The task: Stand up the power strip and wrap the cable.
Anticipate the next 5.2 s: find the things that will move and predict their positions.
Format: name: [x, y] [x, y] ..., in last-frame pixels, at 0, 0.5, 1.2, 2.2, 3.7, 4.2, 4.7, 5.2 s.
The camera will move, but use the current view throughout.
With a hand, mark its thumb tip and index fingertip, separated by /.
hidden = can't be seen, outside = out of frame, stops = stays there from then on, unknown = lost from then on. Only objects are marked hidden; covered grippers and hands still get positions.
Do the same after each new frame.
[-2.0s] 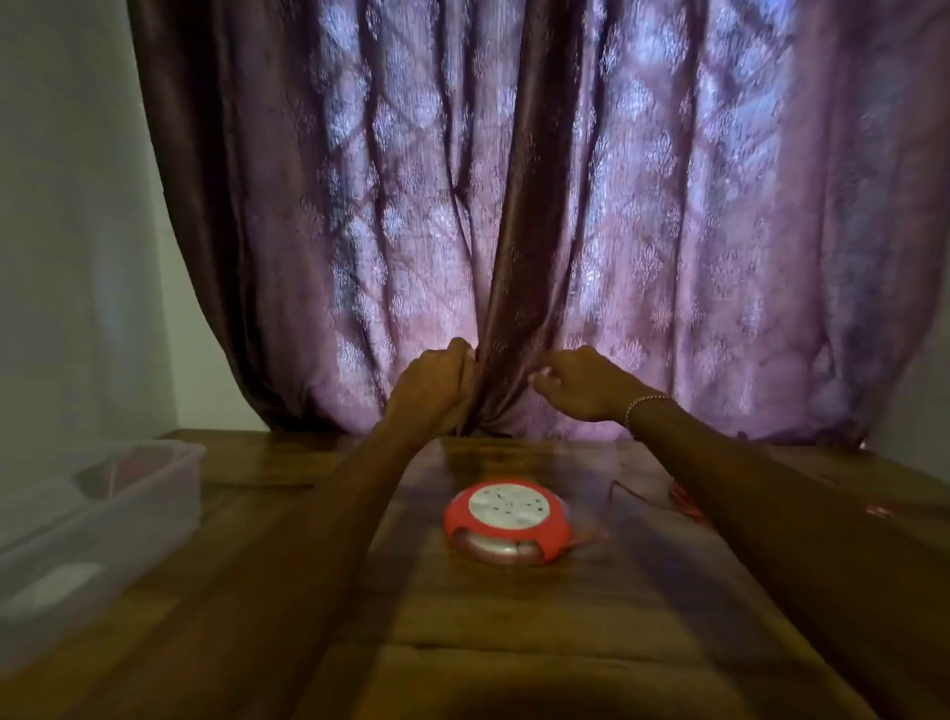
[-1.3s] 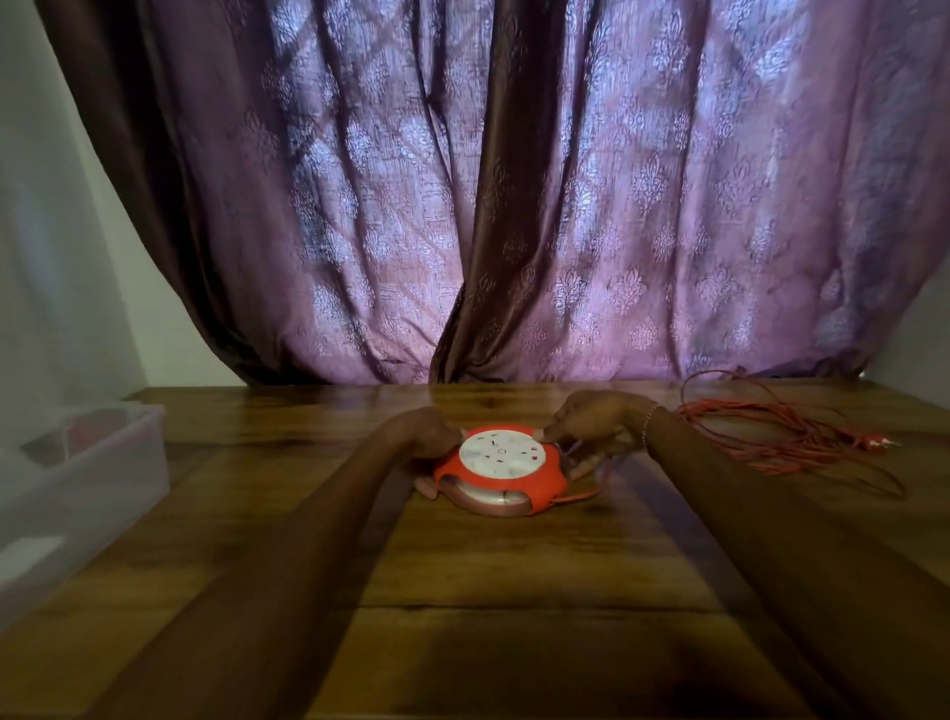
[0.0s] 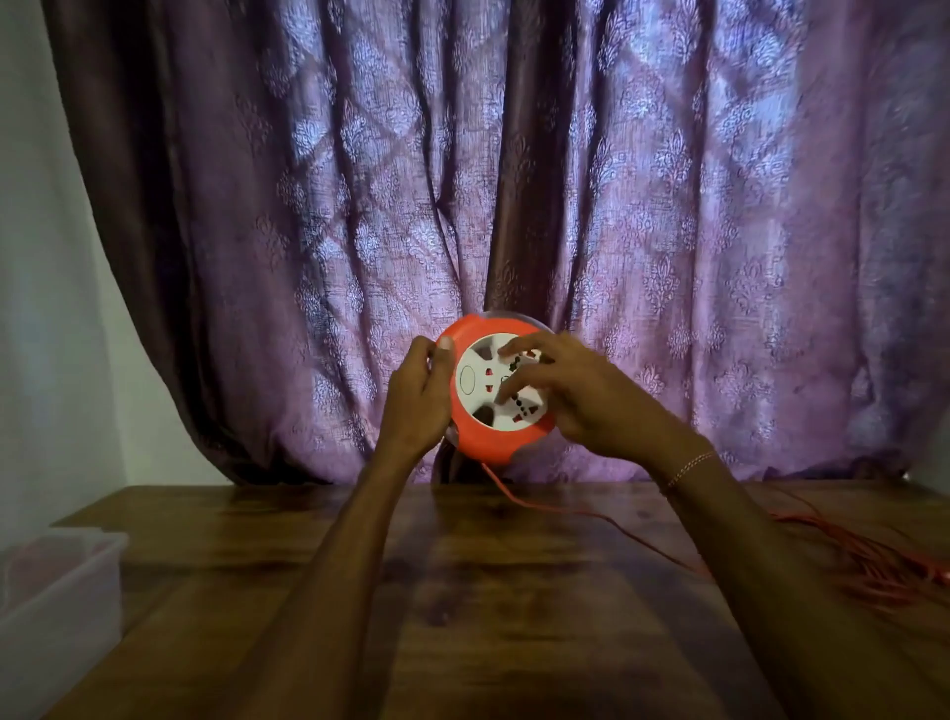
right hand: [544, 396]/[503, 395] [515, 417]/[472, 377] [533, 406]/[476, 388] [519, 387]/[504, 363] [501, 414]/[470, 365] [512, 370]/[505, 349] [516, 412]/[472, 377] [485, 382]/[515, 348]

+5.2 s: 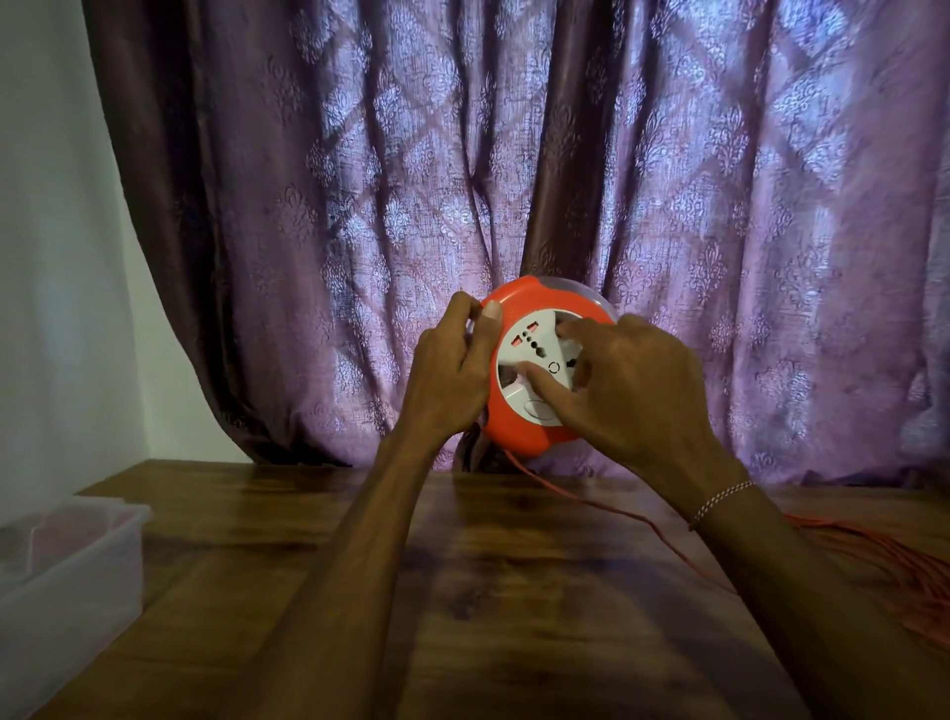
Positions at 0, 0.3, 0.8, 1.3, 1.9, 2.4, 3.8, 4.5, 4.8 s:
round orange and white power strip reel with cable: [549, 365] [540, 362] [549, 363] [538, 361] [544, 360] [529, 352] [537, 351] stops
left hand: [493, 301]/[488, 333] [486, 298]/[478, 329] [495, 299]/[486, 331] [485, 298]/[478, 329] [487, 296]/[481, 328] [470, 291]/[468, 327] [475, 291]/[476, 324] stops
right hand: [527, 363]/[559, 328] [559, 407]/[513, 371] [513, 379]/[548, 320] [571, 386]/[528, 357] [516, 374]/[541, 315] [557, 391]/[513, 356] [553, 405]/[509, 356] [547, 367]/[536, 335] [563, 407]/[507, 377]

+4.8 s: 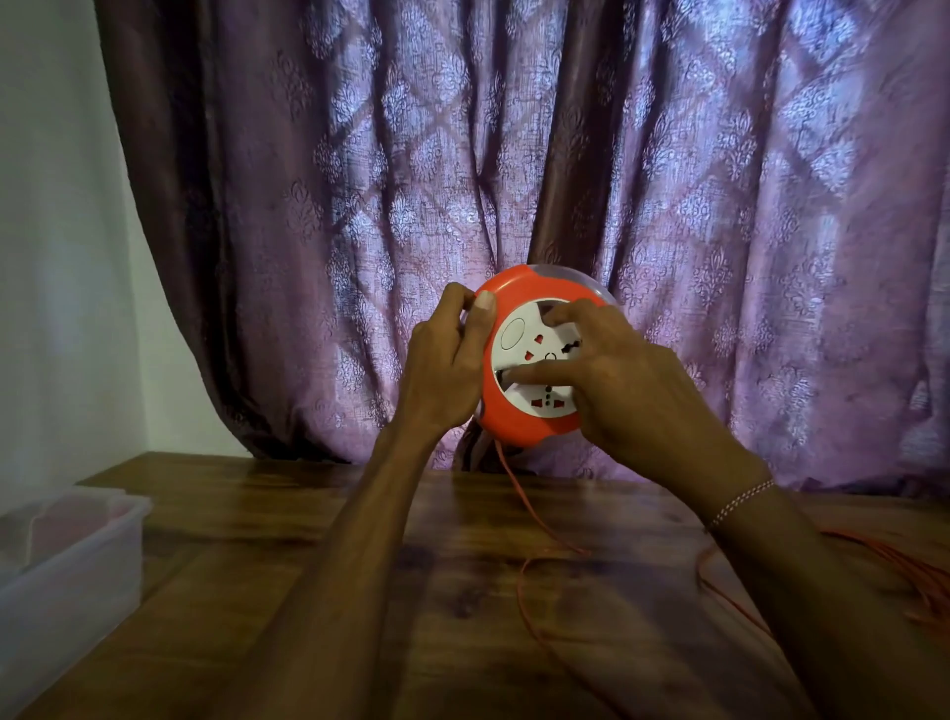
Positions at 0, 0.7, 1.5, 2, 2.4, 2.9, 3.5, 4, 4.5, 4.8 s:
right hand: [566, 409]/[511, 377] [559, 364]/[536, 335] [532, 362]/[541, 314] [567, 394]/[512, 372] [518, 376]/[540, 304] [574, 374]/[526, 372] [524, 368]/[547, 308] [569, 394]/[515, 376] [526, 371]/[544, 312] [533, 360]/[554, 315]

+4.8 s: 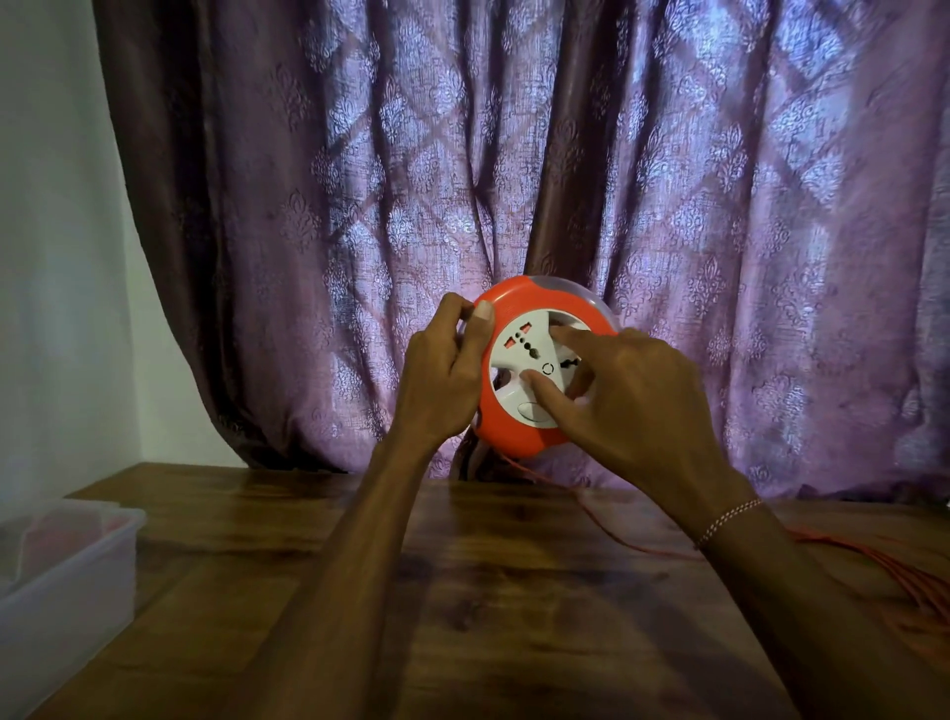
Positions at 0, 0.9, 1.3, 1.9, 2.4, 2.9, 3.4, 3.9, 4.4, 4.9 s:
right hand: [531, 371]/[552, 326] [519, 389]/[543, 327] [554, 377]/[536, 345] [525, 393]/[534, 330] [564, 397]/[523, 367] [525, 388]/[533, 326] [571, 410]/[523, 392] [543, 403]/[521, 345] [527, 380]/[544, 325] [557, 388]/[514, 384]

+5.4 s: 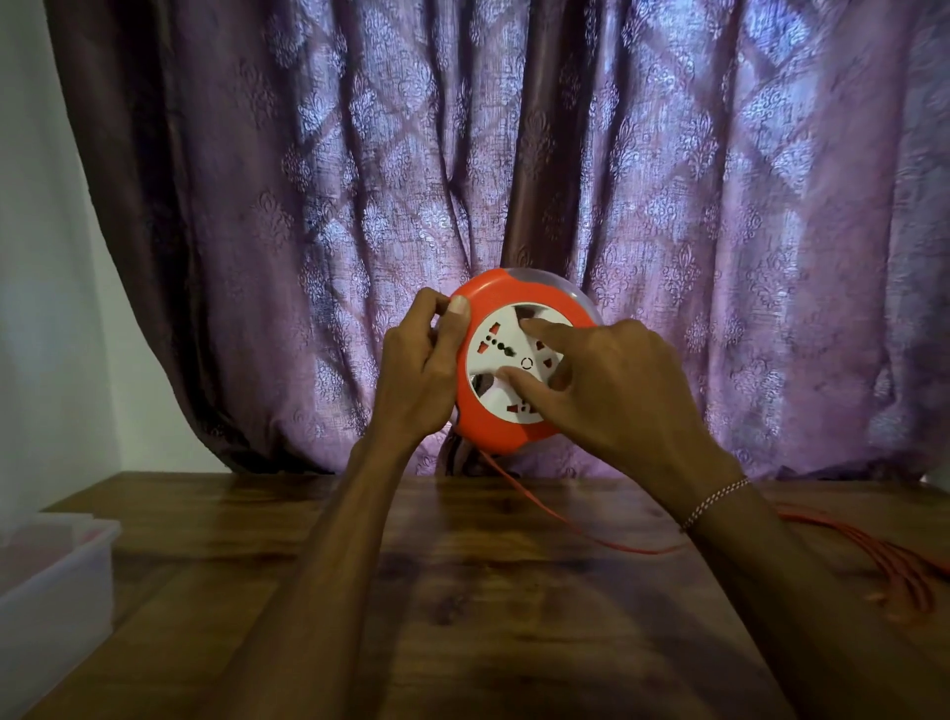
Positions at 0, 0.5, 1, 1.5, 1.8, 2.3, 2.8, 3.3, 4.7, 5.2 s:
right hand: [501, 372]/[520, 312] [539, 397]/[491, 375] [510, 359]/[520, 307] [546, 400]/[489, 367] [532, 390]/[490, 349] [511, 365]/[519, 319] [530, 383]/[489, 377] [498, 383]/[514, 317] [557, 383]/[496, 377] [510, 393]/[502, 328]

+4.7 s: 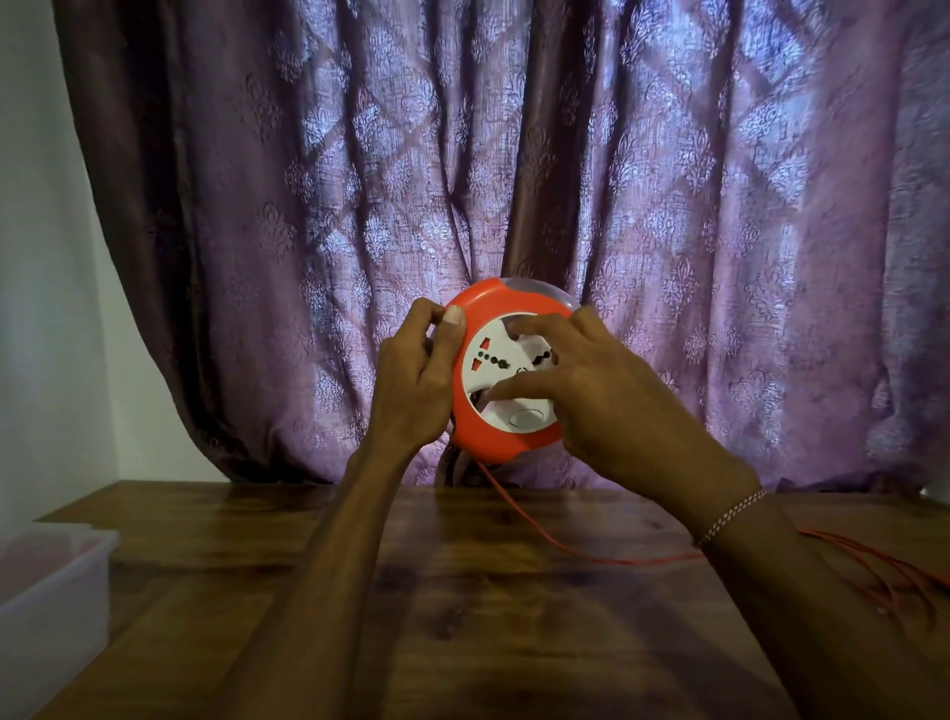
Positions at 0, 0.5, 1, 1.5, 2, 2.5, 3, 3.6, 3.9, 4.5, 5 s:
right hand: [557, 395]/[497, 390] [511, 406]/[503, 340] [543, 377]/[512, 370] [539, 401]/[489, 382] [501, 391]/[517, 326] [528, 406]/[490, 398] [497, 385]/[522, 322] [545, 412]/[490, 388] [522, 403]/[492, 354] [541, 389]/[509, 391] [546, 400]/[488, 377]

